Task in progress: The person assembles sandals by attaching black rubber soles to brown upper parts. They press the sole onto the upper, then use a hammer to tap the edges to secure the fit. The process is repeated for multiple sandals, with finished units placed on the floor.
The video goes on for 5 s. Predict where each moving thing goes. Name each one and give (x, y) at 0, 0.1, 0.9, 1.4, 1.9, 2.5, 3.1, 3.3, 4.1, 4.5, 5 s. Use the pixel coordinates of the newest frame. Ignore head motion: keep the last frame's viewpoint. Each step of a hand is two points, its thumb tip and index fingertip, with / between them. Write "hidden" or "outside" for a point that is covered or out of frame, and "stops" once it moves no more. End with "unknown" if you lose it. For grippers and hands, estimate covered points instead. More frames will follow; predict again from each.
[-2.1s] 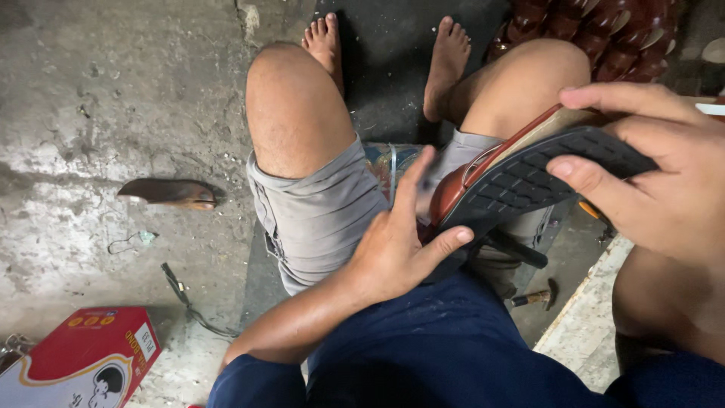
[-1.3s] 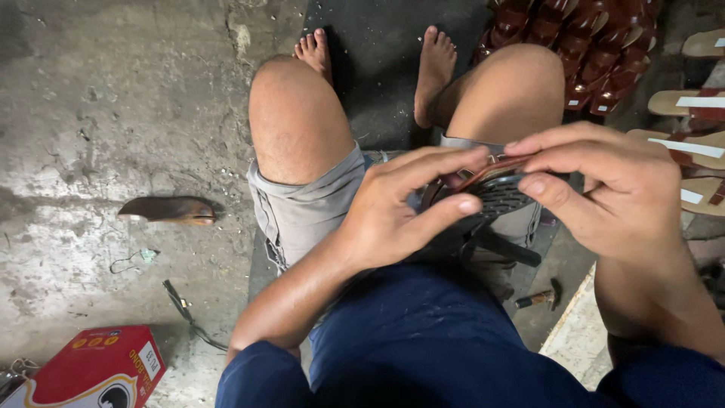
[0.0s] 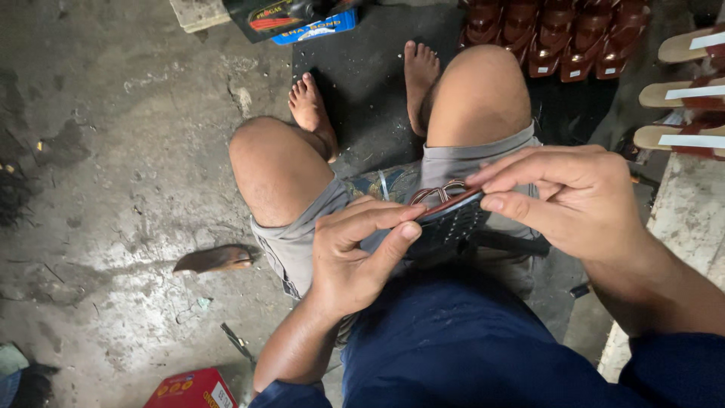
brown sandal with black sole: (447, 215) (448, 215) (415, 215) (403, 203) (421, 198) (422, 154) (417, 163) (415, 169) (414, 168) (422, 173) (442, 163)
left hand: (419, 225)/(419, 208) (416, 226)/(418, 209) (381, 165)/(379, 173) (354, 155)/(360, 161) (301, 182)/(298, 158) (435, 159)/(433, 136) (437, 167)/(433, 148) (441, 175)/(435, 159) (459, 180)/(459, 165) (465, 178)/(453, 153) (473, 179)/(466, 144)
right hand: (494, 197)/(490, 186) (494, 206)/(491, 192) (438, 195)/(446, 175) (438, 192)/(439, 183) (498, 202)/(507, 162) (488, 154)/(500, 121) (482, 163)/(493, 128) (479, 165)/(486, 136) (470, 180)/(474, 152) (484, 180)/(483, 149) (512, 169)/(507, 142)

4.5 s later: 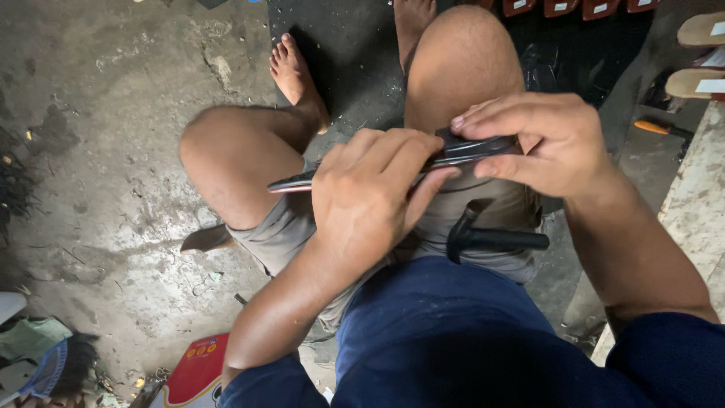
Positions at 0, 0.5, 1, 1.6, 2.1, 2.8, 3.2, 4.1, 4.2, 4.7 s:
brown sandal with black sole: (402, 162) (425, 147) (511, 225) (458, 212) (362, 240) (394, 251) (397, 247) (390, 237) (389, 238) (373, 244)
black-handled hammer: (493, 239) (493, 239) (493, 239) (493, 239) (494, 249) (498, 267) (499, 255) (483, 246) (483, 250) (468, 217)
left hand: (448, 170)/(432, 142) (458, 171)/(449, 127) (501, 270)/(490, 222) (430, 273)/(395, 222) (283, 206)/(282, 156) (409, 259)/(380, 214) (412, 254)/(381, 209) (403, 245)/(365, 192) (407, 244)/(366, 192) (384, 248)/(342, 206)
right hand: (479, 162)/(476, 125) (513, 146)/(506, 114) (534, 301)/(526, 235) (495, 268)/(469, 207) (503, 224)/(485, 186) (420, 261)/(421, 242) (419, 248)/(420, 233) (418, 238)/(421, 225) (415, 239)/(418, 227) (421, 247)/(411, 234)

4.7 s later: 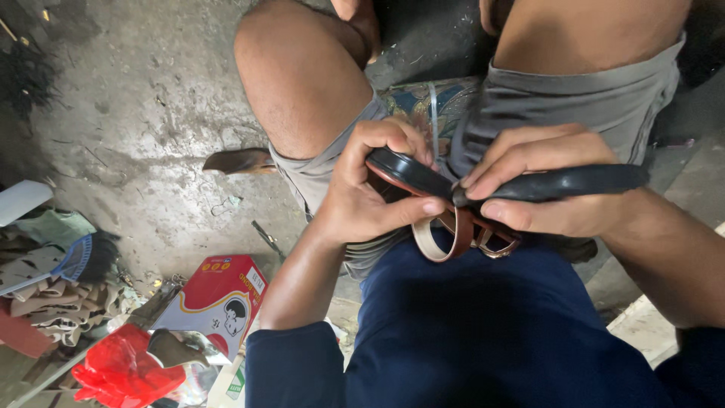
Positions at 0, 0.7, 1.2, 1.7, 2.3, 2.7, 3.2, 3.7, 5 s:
brown sandal with black sole: (436, 198) (442, 206) (437, 211) (415, 31) (471, 139) (472, 145) (475, 147) (469, 157) (490, 216)
black-handled hammer: (549, 185) (555, 180) (539, 167) outside (593, 219) (588, 209) (591, 223) (602, 204) (713, 269)
left hand: (444, 205)/(408, 147) (451, 224)/(413, 158) (448, 228)/(412, 159) (421, 165)/(421, 133) (485, 198)/(443, 73) (482, 214)/(454, 104) (479, 217)/(463, 108) (481, 204)/(444, 86) (514, 236)/(524, 163)
right hand: (488, 211)/(478, 194) (493, 219)/(479, 204) (488, 227)/(465, 221) (497, 193)/(501, 129) (516, 241)/(516, 200) (531, 226)/(526, 212) (521, 227)/(523, 212) (529, 214)/(531, 193) (582, 248)/(584, 236)

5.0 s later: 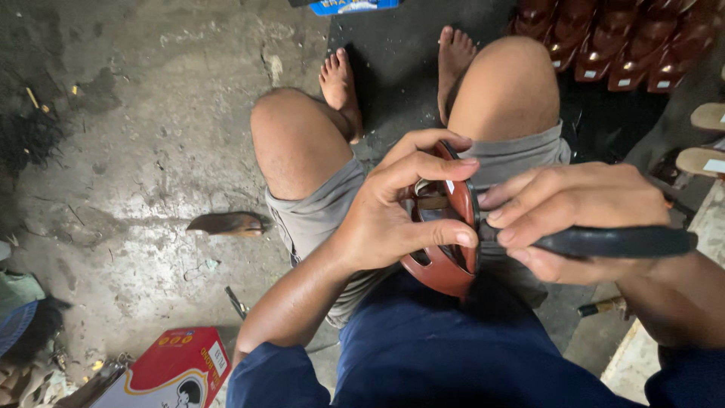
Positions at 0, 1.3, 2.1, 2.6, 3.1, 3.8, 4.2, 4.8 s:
brown sandal with black sole: (447, 221) (446, 237) (422, 232) (416, 232) (427, 218) (426, 214) (426, 196) (444, 205)
black-handled hammer: (589, 241) (564, 289) (547, 287) (551, 287) (537, 277) (539, 280) (515, 319) (543, 311)
left hand: (466, 237)/(467, 181) (464, 270)/(476, 210) (453, 265)/(468, 232) (460, 282)/(473, 239) (460, 287)/(459, 208) (455, 254)/(458, 199) (444, 225)/(381, 149) (461, 264)/(448, 185)
right hand: (514, 244)/(512, 230) (492, 270)/(496, 261) (479, 270)/(482, 264) (489, 281)/(487, 271) (486, 272)/(478, 261) (485, 276)/(477, 245) (468, 275)/(486, 249) (490, 278)/(494, 266)

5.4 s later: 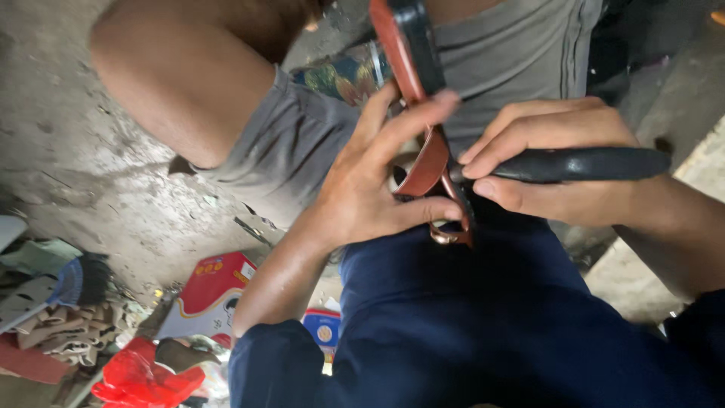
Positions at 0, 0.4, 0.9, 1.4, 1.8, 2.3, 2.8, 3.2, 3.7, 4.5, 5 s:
brown sandal with black sole: (428, 136) (426, 152) (447, 167) (453, 169) (437, 157) outside (410, 66) (414, 96) (410, 181) (437, 43) outside
black-handled hammer: (561, 165) (544, 172) (550, 164) (561, 139) (565, 138) (591, 134) stops
left hand: (452, 219)/(429, 106) (427, 188)/(382, 62) (449, 195)/(426, 92) (436, 169)/(430, 79) (401, 138)/(356, 33) (458, 171)/(419, 119) (387, 81)/(392, 74) (354, 94)/(361, 69) (352, 201)/(369, 139) outside outside
right hand: (494, 196)/(488, 176) (486, 207)/(481, 192) (494, 216)/(480, 198) (511, 179)/(502, 165) (515, 166)/(495, 122) (471, 100)/(465, 28) (438, 136)/(415, 125) (445, 154)/(418, 128) (480, 186)/(464, 169) (516, 156)/(503, 106) outside

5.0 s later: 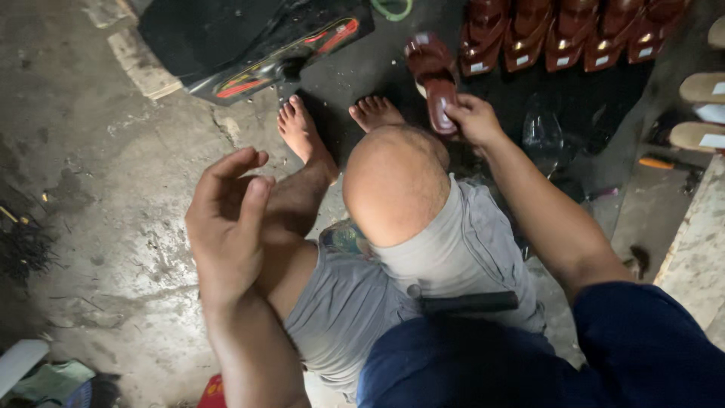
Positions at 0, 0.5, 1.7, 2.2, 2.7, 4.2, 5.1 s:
brown sandal with black sole: (434, 82) (418, 53) hidden hidden hidden hidden hidden
black rubber sole: hidden hidden outside outside hidden (108, 89) (132, 151)
left hand: (262, 184)/(249, 156) (278, 154)/(265, 124) (235, 177)/(208, 151) (243, 180)/(213, 160) (317, 101)/(288, 51) outside outside
right hand: (443, 104)/(446, 98) (426, 97)/(439, 82) unknown

